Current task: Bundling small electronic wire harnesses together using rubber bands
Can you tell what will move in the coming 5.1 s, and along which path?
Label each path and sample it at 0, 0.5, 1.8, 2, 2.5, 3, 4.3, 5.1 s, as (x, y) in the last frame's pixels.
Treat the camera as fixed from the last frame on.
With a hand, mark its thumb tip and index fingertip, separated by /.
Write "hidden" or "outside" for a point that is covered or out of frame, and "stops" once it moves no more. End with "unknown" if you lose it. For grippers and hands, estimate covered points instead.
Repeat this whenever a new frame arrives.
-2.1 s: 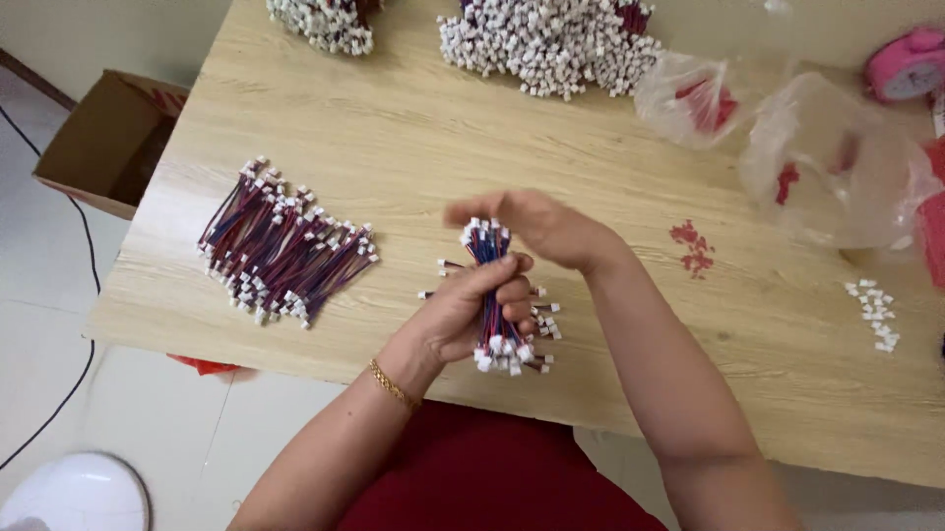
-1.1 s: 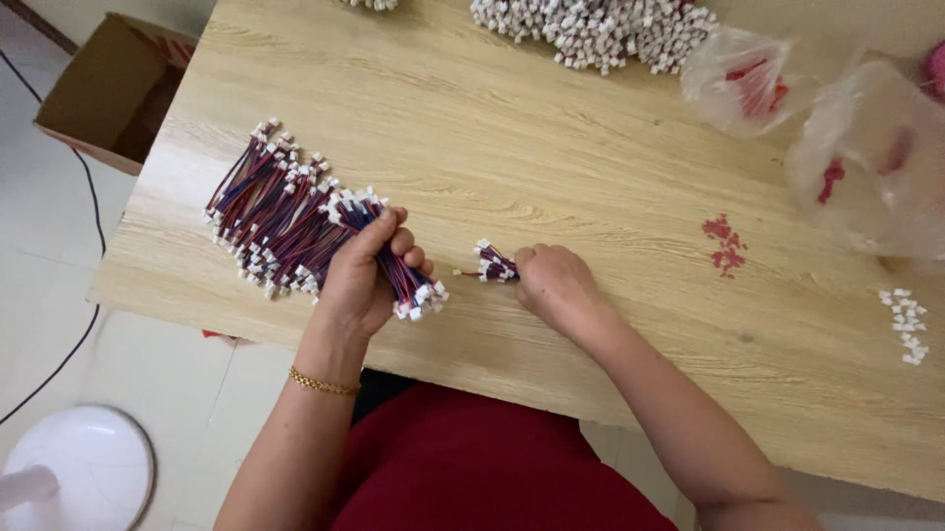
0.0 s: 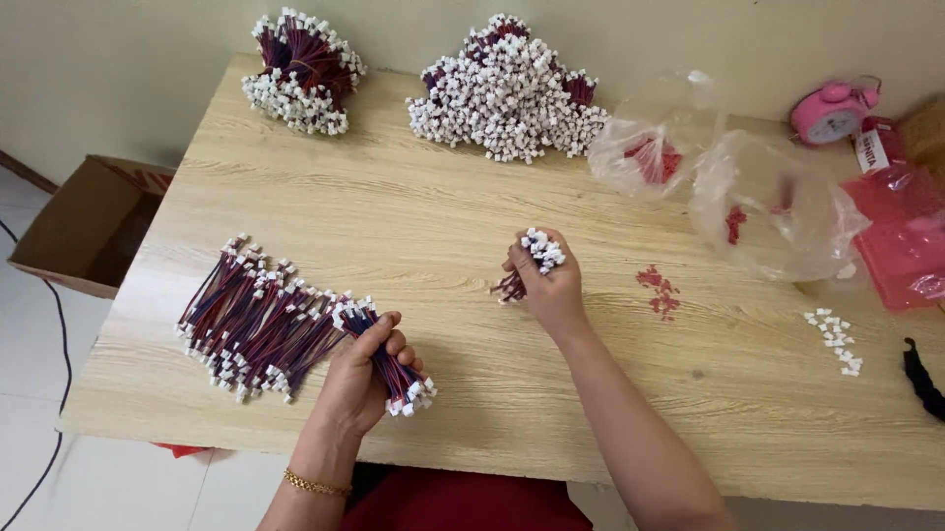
bundle of red and blue wires with white connectors: (384, 357) (387, 354) (477, 286) (475, 291) (461, 358) (362, 453) (388, 337) (389, 341)
small bunch of wires with white connectors: (530, 267) (516, 268) (499, 275) hidden hidden hidden hidden hidden
loose pile of wires with white connectors: (263, 322) (263, 322) (263, 322) (263, 322) (263, 322) (263, 322) (413, 277) (416, 298)
left hand: (389, 317)/(399, 319) (399, 316)/(403, 321) (505, 312)/(481, 282) (487, 302)/(473, 276) (482, 322)/(489, 330) (372, 423)/(383, 416) (398, 304)/(402, 302) (399, 311)/(405, 308)
right hand: (509, 249)/(517, 239) (503, 247)/(506, 249) (473, 253)/(472, 224) (472, 291)/(469, 230) (436, 298)/(412, 284) (326, 379)/(270, 320) (424, 262)/(446, 223) (457, 228)/(467, 208)

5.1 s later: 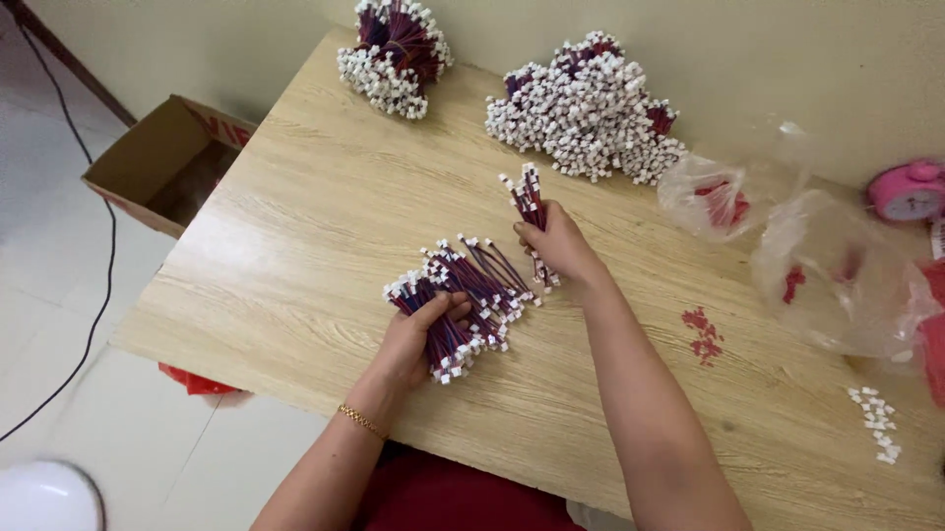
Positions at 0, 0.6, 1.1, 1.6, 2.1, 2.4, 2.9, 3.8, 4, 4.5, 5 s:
bundle of red and blue wires with white connectors: (434, 324) (436, 328) (446, 330) (485, 308) (379, 341) (390, 357) (392, 353) (398, 355) (399, 356) (417, 305) (472, 284)
loose pile of wires with white connectors: (477, 288) (477, 288) (477, 288) (477, 288) (477, 288) (464, 285) (482, 277) (597, 258) (594, 259) (585, 245) (554, 269)
thin bunch of wires with white connectors: (533, 224) (604, 246) (608, 238) (508, 298) hidden hidden hidden hidden hidden hidden hidden
left hand: (451, 297)/(454, 296) (455, 302)/(458, 302) (468, 301)/(466, 301) (519, 322)/(505, 313) (389, 307)/(395, 318) (401, 325)/(404, 337) (404, 318)/(404, 330) (410, 325)/(411, 331) (409, 325)/(411, 330) (442, 283)/(449, 273) (511, 269)/(509, 264)
right hand: (521, 229)/(533, 212) (583, 228)/(596, 226) (594, 216)/(592, 226) (500, 288)/(488, 269) (486, 284)/(532, 244) (439, 305)/(499, 253) (480, 289)/(491, 292) (565, 242)/(577, 238) (565, 247)/(574, 244) (549, 244)/(560, 232) (534, 273)/(518, 250)

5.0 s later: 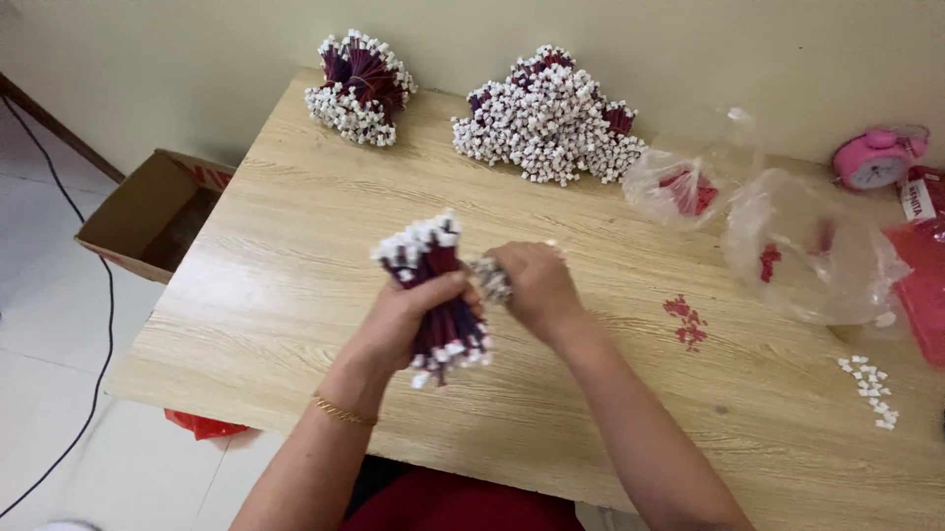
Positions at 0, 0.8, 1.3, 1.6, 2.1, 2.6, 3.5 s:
bundle of red and blue wires with white connectors: (436, 298) (478, 304) (460, 361) (489, 480) (493, 492) (499, 453) (496, 476)
loose pile of wires with white connectors: (509, 274) (501, 298) hidden hidden hidden hidden hidden
left hand: (470, 279)/(470, 275) (526, 352)/(507, 311) (486, 352)/(491, 351) (489, 462)/(531, 441) (503, 495)/(534, 483) (538, 457)/(536, 430) (518, 485)/(536, 476)
right hand: (505, 281)/(485, 261) (474, 295)/(479, 264) (490, 317)/(509, 251) (477, 386)/(419, 396) (477, 437)/(454, 419) (478, 426)/(458, 366) (473, 434)/(436, 414)

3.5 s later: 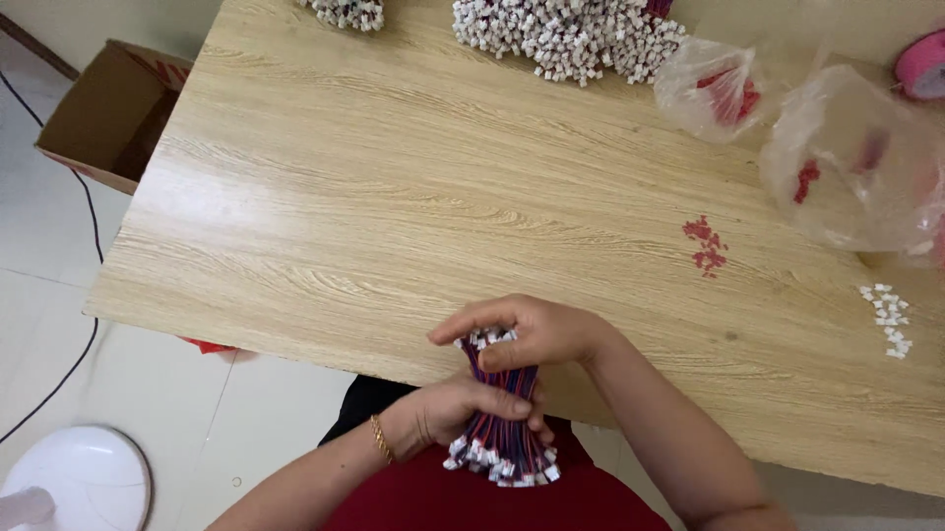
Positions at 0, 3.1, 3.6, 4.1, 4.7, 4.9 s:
bundle of red and blue wires with white connectors: (501, 404) hidden hidden (583, 276) (547, 242) (534, 249)
yellow rubber band: hidden (901, 254) outside outside (601, 211) (607, 243)
right hand: (477, 364)/(437, 341) (914, 245)/(920, 247) outside outside (612, 210)/(613, 211) (617, 229)/(608, 234)

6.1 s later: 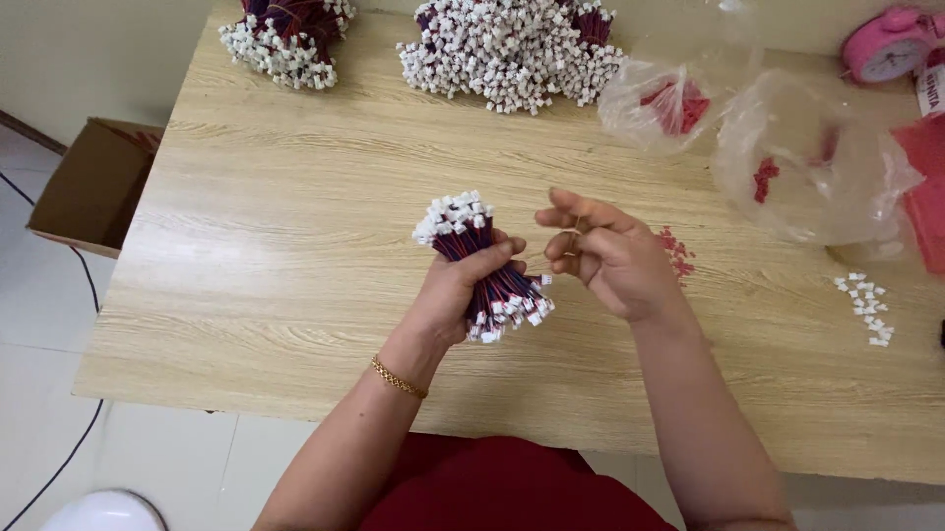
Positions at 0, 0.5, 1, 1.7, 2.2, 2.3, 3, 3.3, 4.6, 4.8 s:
bundle of red and blue wires with white connectors: (481, 265) (462, 245) (462, 250) (453, 256) (493, 288) (497, 289) (507, 291) (501, 291) (480, 279) (485, 274)
yellow rubber band: (576, 236) (548, 300) (521, 298) (541, 281) (541, 260) (545, 255) (522, 286) (499, 283) (482, 271) hidden
left hand: (514, 247)/(507, 237) (496, 218)/(488, 220) (489, 228)/(478, 216) (485, 235)/(475, 223) (545, 298)/(545, 272) (538, 299)/(538, 276) (520, 300)/(513, 291) (504, 301)/(494, 299) (519, 268)/(512, 267) (519, 263)/(511, 261)
right hand: (571, 238)/(558, 195) (520, 323)/(524, 263) (502, 307)/(501, 270) (525, 299)/(528, 258) (509, 312)/(519, 208) (505, 313)/(522, 203) (481, 331)/(489, 231) (481, 301)/(477, 225) (513, 225)/(494, 239) (466, 281)/(476, 234)

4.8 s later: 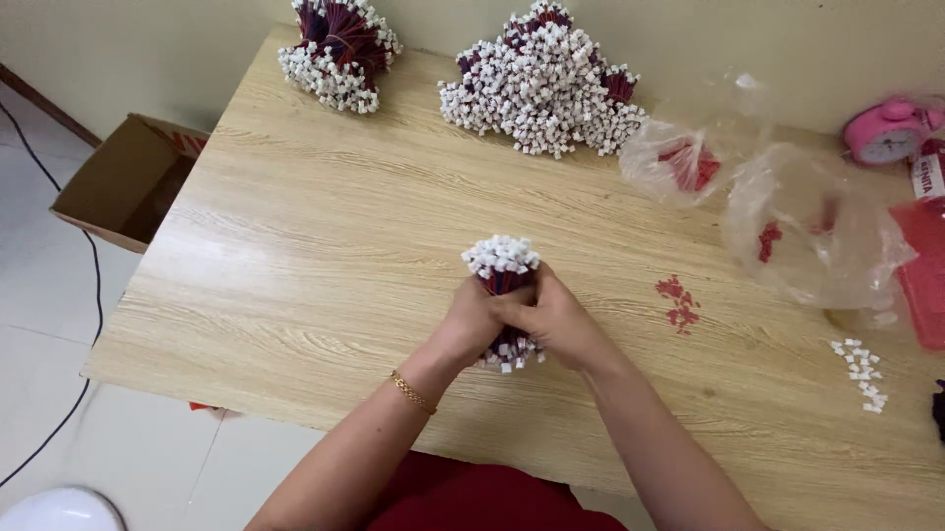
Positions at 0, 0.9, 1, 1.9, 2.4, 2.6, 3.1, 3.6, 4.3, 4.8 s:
bundle of red and blue wires with white connectors: (506, 301) (549, 285) (518, 285) (495, 237) (471, 82) (479, 10) outside (631, 45) (670, 18) (610, 70)
yellow rubber band: hidden hidden hidden (500, 222) (473, 65) outside outside (636, 33) outside (608, 47)
left hand: (541, 294)/(532, 292) (509, 310)/(492, 258) (546, 336)/(512, 279) (516, 207)/(503, 215) (418, 233)/(397, 207) (412, 227)/(396, 204) (407, 230)/(397, 207) stops
right hand: (489, 306)/(501, 263) (535, 263)/(539, 259) (500, 278)/(521, 242) (514, 264)/(523, 216) (487, 120)/(493, 83) (497, 44)/(503, 11) outside (638, 55)/(659, 36) (681, 12)/(679, 13) (659, 56)/(650, 55)

